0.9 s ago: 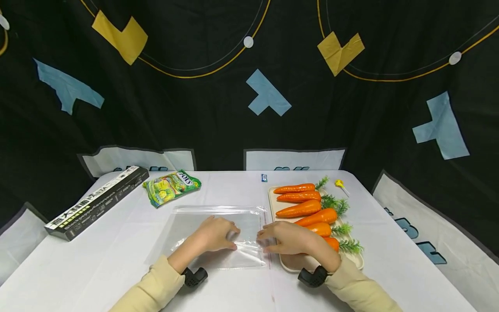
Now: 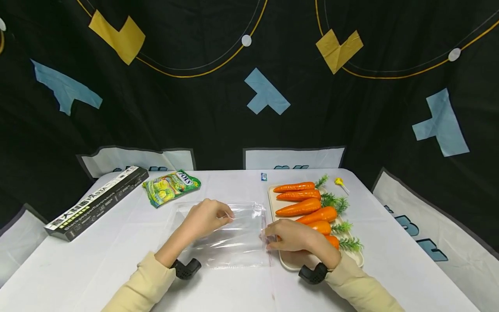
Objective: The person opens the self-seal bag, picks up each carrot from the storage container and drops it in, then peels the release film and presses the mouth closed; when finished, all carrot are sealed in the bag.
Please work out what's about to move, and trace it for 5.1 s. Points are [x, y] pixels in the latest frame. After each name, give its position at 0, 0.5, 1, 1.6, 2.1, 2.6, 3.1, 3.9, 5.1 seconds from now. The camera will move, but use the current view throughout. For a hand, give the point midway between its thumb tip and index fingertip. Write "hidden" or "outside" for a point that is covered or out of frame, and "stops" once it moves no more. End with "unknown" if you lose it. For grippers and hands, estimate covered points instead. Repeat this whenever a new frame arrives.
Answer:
orange carrot with green top: [297, 187] [297, 187] [297, 187] [297, 187] [296, 187] [296, 186] [295, 178] [289, 193] [249, 226]
right hand: [258, 241] [265, 227] [285, 189] [294, 180] [297, 183] [297, 184] [297, 176] [293, 191] [252, 220]

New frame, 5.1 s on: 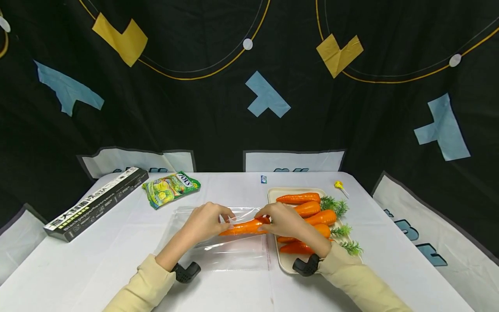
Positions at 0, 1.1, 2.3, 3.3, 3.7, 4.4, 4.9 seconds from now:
orange carrot with green top: [248, 228] [243, 232] [231, 234] [220, 240] stops
right hand: [251, 223] [269, 214] [260, 216] [250, 221] [260, 217] [297, 192] [306, 192]

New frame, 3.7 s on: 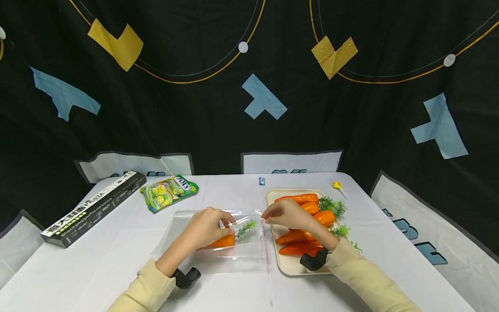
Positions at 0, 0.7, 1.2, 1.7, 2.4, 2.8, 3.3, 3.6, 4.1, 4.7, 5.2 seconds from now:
orange carrot with green top: [299, 199] [299, 199] [299, 199] [297, 198] [300, 189] [303, 180] [304, 178] [300, 190] [290, 213] [269, 230] [249, 239]
right hand: [259, 219] [295, 194] [305, 193] [304, 196] [305, 189] [311, 180] [313, 179] [310, 191] [300, 211] [278, 225] [259, 234]

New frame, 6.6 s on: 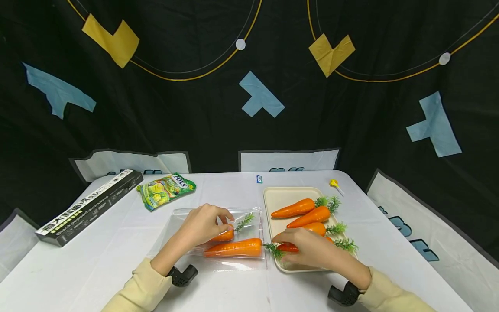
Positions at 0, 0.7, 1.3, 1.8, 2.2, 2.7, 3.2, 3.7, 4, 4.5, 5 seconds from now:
clear self-seal plastic bag: [216, 241] [216, 241] [215, 241] [214, 241] [213, 240] [213, 239] [215, 237] [216, 237] [217, 238] [220, 230] [231, 214]
orange carrot with green top: [220, 237] [220, 237] [220, 237] [220, 237] [220, 237] [220, 237] [220, 237] [220, 237] [202, 228] [205, 227] [205, 216]
orange carrot with green top: [236, 249] [232, 243] [216, 245] [211, 245] [209, 246] [209, 246] [209, 246] [209, 246] [212, 248] [223, 244] [236, 226]
left hand: [226, 224] [226, 224] [227, 225] [226, 224] [225, 222] [225, 222] [223, 208] [233, 202] [232, 203] [221, 188] [206, 173]
right hand: [270, 249] [266, 240] [249, 233] [243, 233] [252, 231] [257, 241] [259, 240] [260, 238] [261, 234] [267, 215] [272, 194]

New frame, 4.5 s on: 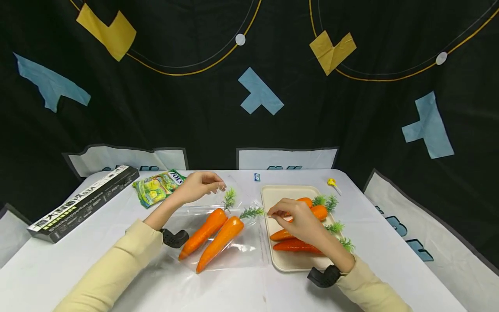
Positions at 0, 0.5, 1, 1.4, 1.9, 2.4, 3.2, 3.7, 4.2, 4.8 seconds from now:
clear self-seal plastic bag: [218, 229] [229, 212] [233, 198] [226, 196] [212, 211] [217, 211] stops
orange carrot with green top: [205, 232] [207, 225] [218, 220] [198, 220] [174, 236] [185, 231] [192, 229] [195, 231] [192, 231] [196, 228]
orange carrot with green top: [220, 243] [233, 226] [244, 223] [229, 224] [204, 236] [209, 236] [213, 236] stops
left hand: [219, 186] [203, 171] [196, 159] [195, 154] [210, 161] [222, 163] [228, 164] [230, 166] [229, 166] [224, 164]
right hand: [265, 214] [270, 193] [278, 176] [275, 183] [261, 182] [243, 163] [242, 157] [245, 156] [245, 155] [255, 155]

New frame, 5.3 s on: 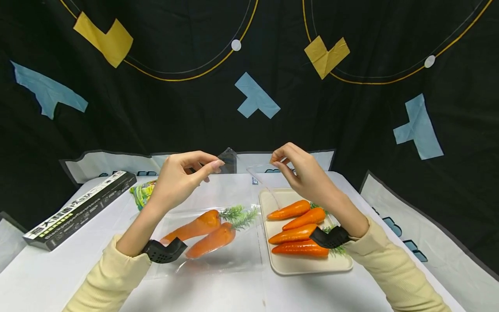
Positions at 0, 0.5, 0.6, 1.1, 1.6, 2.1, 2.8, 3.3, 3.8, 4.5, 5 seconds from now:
clear self-seal plastic bag: [217, 215] [215, 213] [214, 212] [211, 208] [205, 206] [200, 205] [199, 203] [179, 201] [182, 205] stops
orange carrot with green top: [196, 227] [195, 226] [194, 225] [192, 224] [187, 223] [181, 222] [182, 222] [159, 222] [163, 222] stops
orange carrot with green top: [212, 240] [214, 239] [213, 238] [213, 236] [208, 233] [203, 232] [205, 232] [182, 224] [185, 230] stops
thin clear release film strip: [258, 179] [259, 177] [261, 177] [278, 185] [286, 189] [291, 194] [298, 201] [335, 204] [366, 203] [390, 215] [361, 208]
left hand: [214, 167] [205, 163] [203, 163] [190, 159] [182, 156] [172, 154] [165, 153] [151, 154] [157, 156] stops
right hand: [268, 164] [286, 175] [290, 178] [308, 191] [316, 200] [322, 205] [333, 208] [357, 207] [383, 197] [409, 200] [369, 195]

